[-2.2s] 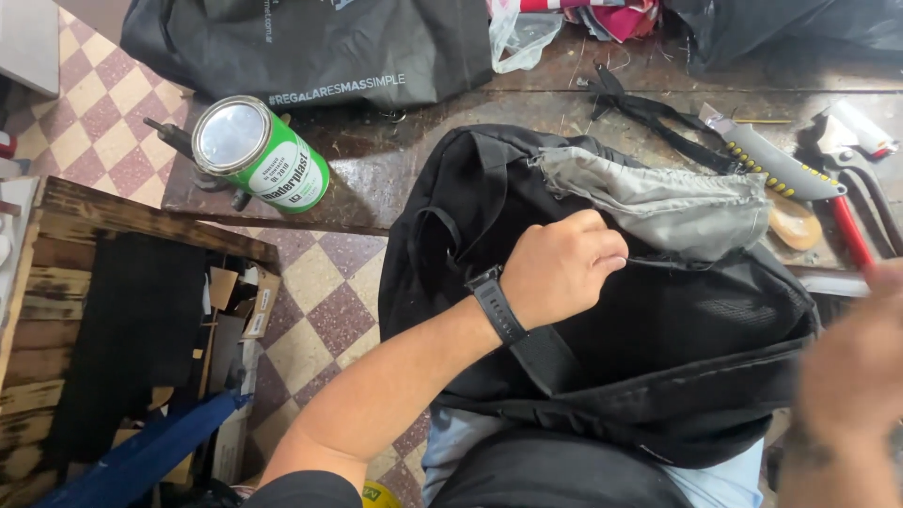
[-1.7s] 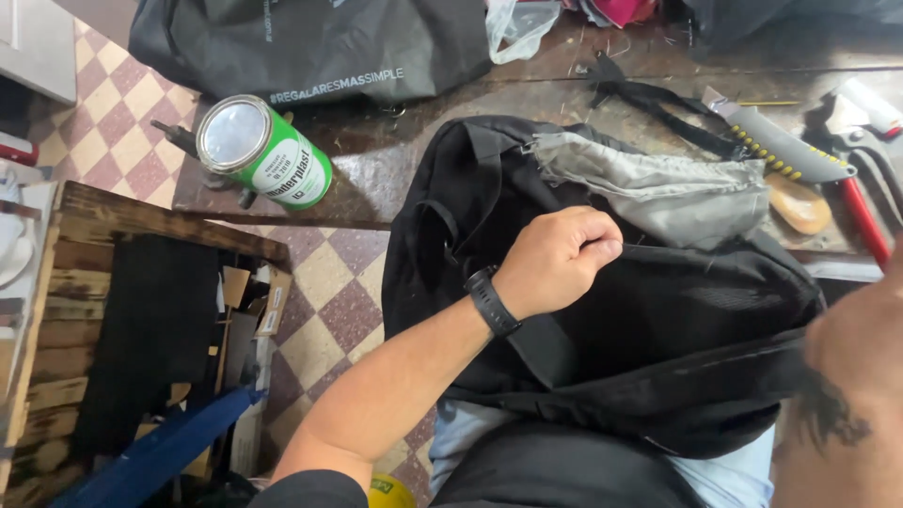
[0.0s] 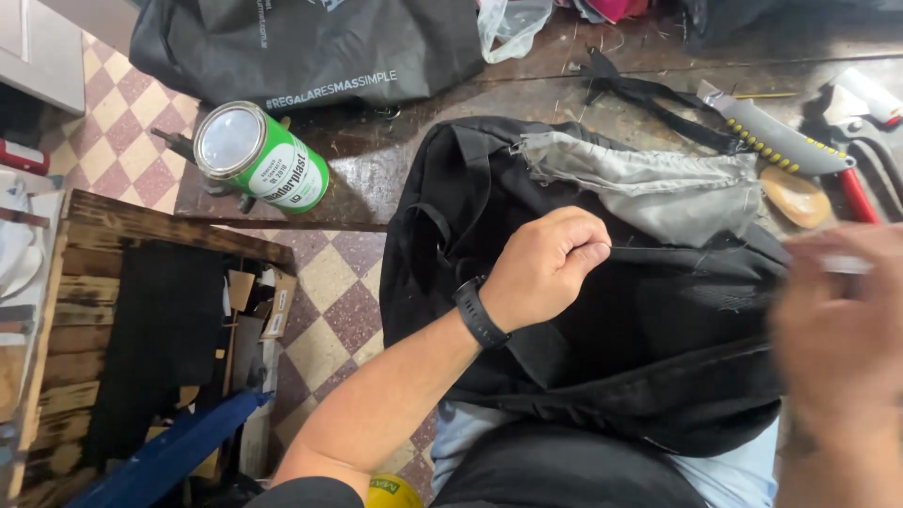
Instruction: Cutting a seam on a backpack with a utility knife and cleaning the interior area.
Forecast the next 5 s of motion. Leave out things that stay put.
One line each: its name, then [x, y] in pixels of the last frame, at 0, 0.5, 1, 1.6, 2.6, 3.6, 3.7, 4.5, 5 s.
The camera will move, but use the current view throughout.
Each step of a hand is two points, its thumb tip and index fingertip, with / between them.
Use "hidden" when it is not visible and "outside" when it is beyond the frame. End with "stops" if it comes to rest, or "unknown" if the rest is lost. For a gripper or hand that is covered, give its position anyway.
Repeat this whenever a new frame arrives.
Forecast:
black backpack with grey lining: [600, 294] [593, 295] [575, 287] [575, 287] [575, 286] [601, 291] [600, 290] [595, 293] [595, 297]
left hand: [601, 248]/[603, 258] [599, 240]/[605, 254] [483, 204]/[498, 185] [481, 217]/[489, 196] [496, 195]/[503, 215] [557, 217]/[547, 200] [545, 226]/[535, 206] [523, 231]/[523, 249] [514, 252]/[521, 266]

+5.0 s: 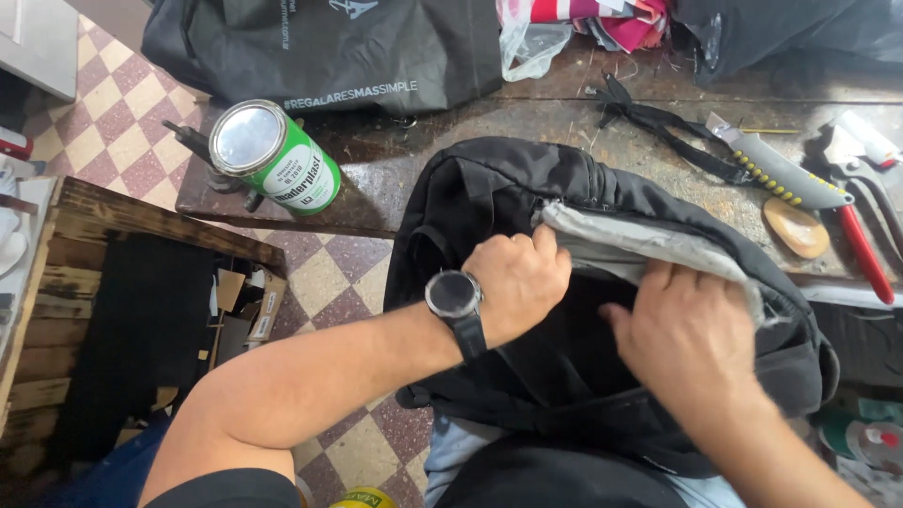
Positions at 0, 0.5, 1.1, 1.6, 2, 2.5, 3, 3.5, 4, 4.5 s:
black backpack with grey lining: [607, 308] [602, 304] [608, 305] [602, 307] [600, 319] [586, 319] [589, 318] [584, 289] [583, 284] [595, 300]
left hand: [535, 259]/[542, 273] [533, 263]/[537, 275] [557, 224]/[573, 208] [559, 185]/[539, 179] [535, 196]/[520, 198] [502, 166]/[531, 169] [540, 223]/[534, 197] [547, 189]/[545, 196] [574, 204]/[591, 166] [550, 164]/[575, 155]
right hand: [609, 315]/[664, 274] [591, 290]/[632, 277] [673, 272]/[699, 247] [680, 212]/[689, 205] [705, 223]/[707, 237] [697, 287]/[689, 237] [671, 222]/[677, 243] [681, 215]/[698, 238] [684, 197]/[707, 245] [602, 298]/[601, 273]

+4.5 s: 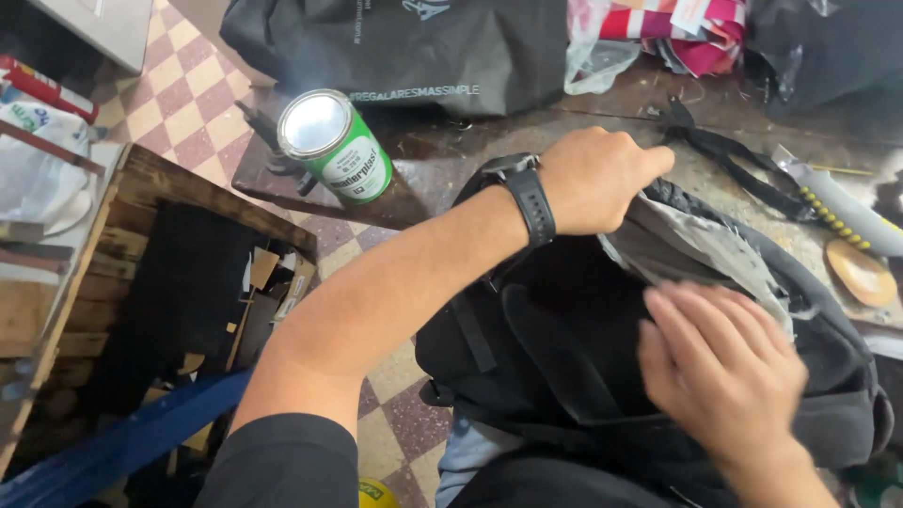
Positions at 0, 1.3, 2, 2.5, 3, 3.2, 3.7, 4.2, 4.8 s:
black backpack with grey lining: [635, 325] [648, 339] [643, 347] [640, 335] [640, 337] [640, 336] [659, 347] [682, 361] [696, 371]
left hand: [608, 184]/[636, 179] [618, 272]/[606, 284] [591, 317]/[601, 319] [605, 270]/[598, 277] [598, 258]/[590, 272] [643, 298]/[678, 272] [765, 324]/[728, 326] [769, 309]/[747, 320] [765, 340]/[741, 317]
right hand: [654, 322]/[657, 298] [658, 318]/[702, 290] [653, 372]/[685, 347] [707, 331]/[714, 280] [803, 315]/[823, 307] [818, 347]/[856, 313] [820, 344]/[829, 328] [816, 377]/[838, 346] [825, 395]/[825, 363]

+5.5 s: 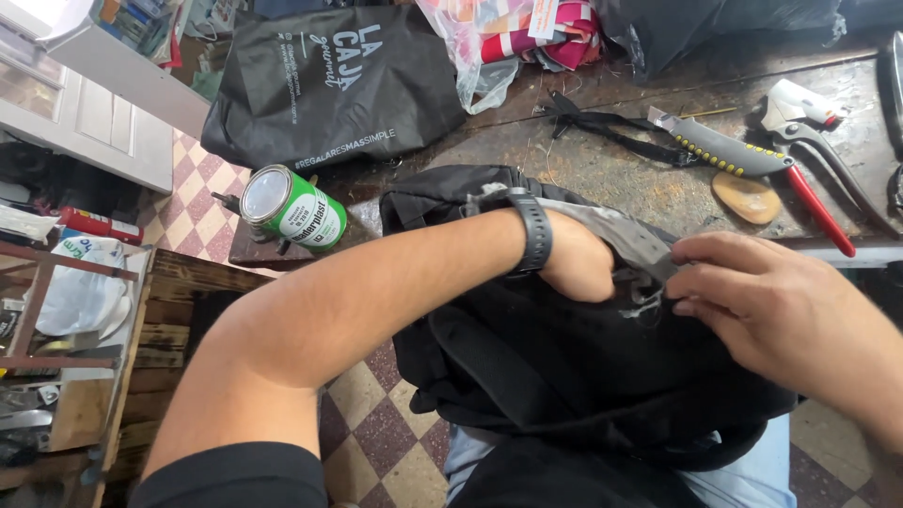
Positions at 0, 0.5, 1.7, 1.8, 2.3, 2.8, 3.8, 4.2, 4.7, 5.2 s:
black backpack with grey lining: [586, 322] [586, 321] [573, 328] [575, 328] [543, 335] [540, 355] [510, 349] [518, 352] [503, 363] [502, 363]
left hand: [612, 286]/[591, 292] [627, 318]/[610, 326] [541, 293]/[579, 282] [542, 308]/[574, 303] [560, 372]/[556, 374] [553, 441]/[552, 452] [563, 434]/[569, 442] [575, 421]/[562, 447] [395, 353]/[420, 343] [409, 340]/[433, 343]
right hand: [686, 302]/[673, 295] [700, 303]/[680, 287] [661, 327]/[661, 298] [680, 303]/[671, 292] [623, 405]/[595, 361] [675, 476]/[639, 407] [529, 373]/[518, 366] [522, 343]/[501, 369] [488, 359]/[461, 356] [495, 366]/[493, 341]

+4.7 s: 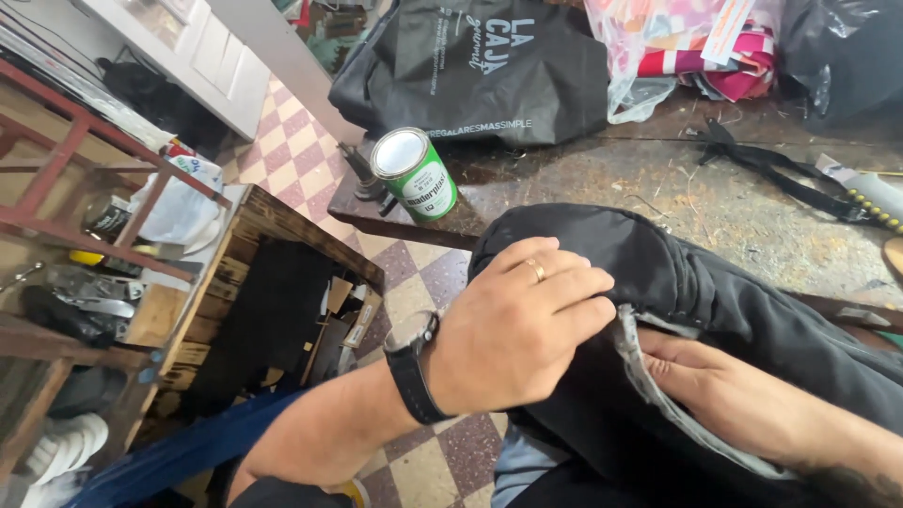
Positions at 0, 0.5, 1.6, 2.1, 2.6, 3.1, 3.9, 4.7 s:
black backpack with grey lining: [670, 360] [659, 361] [645, 362] [644, 359] [648, 361] [650, 359] [654, 355] [661, 359]
left hand: [582, 318]/[606, 315] [576, 313]/[598, 322] [571, 295]/[594, 307] [573, 298]/[591, 306] [581, 301]/[587, 314] [578, 302]/[566, 326] [592, 311]/[589, 341] [609, 349]/[603, 361]
right hand: [632, 355]/[588, 348] [640, 364]/[623, 342] [623, 341]/[612, 340] [619, 342]/[593, 333] [626, 348]/[595, 336] [728, 391]/[700, 349] [721, 393]/[704, 378] [710, 361]/[718, 353]

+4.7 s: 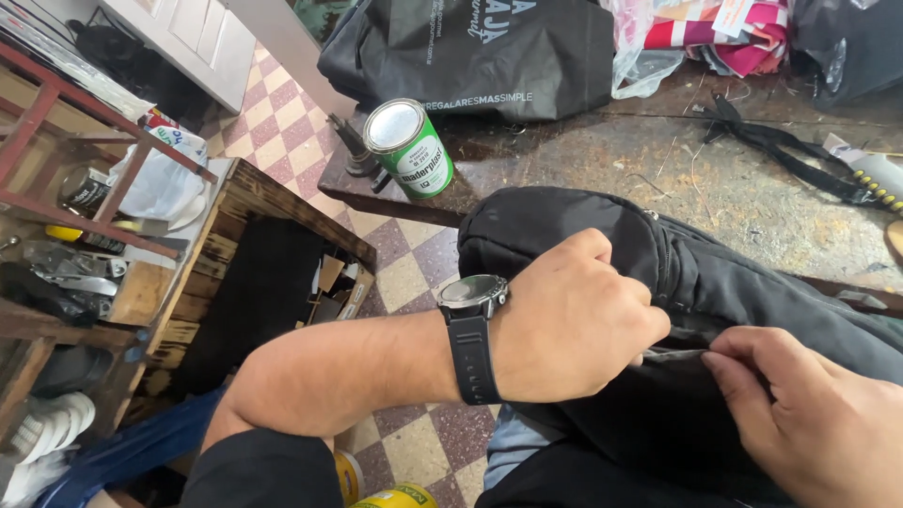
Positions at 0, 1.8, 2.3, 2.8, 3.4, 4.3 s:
black backpack with grey lining: [670, 346] [659, 297] [657, 285] [656, 302] stops
white paper tissue: hidden hidden hidden [838, 408] [653, 268] [704, 265]
left hand: [623, 336]/[616, 349] [603, 207]/[603, 182] [598, 207]/[599, 182] [603, 235]/[616, 200] [636, 274]/[635, 278] [694, 296]/[612, 202]

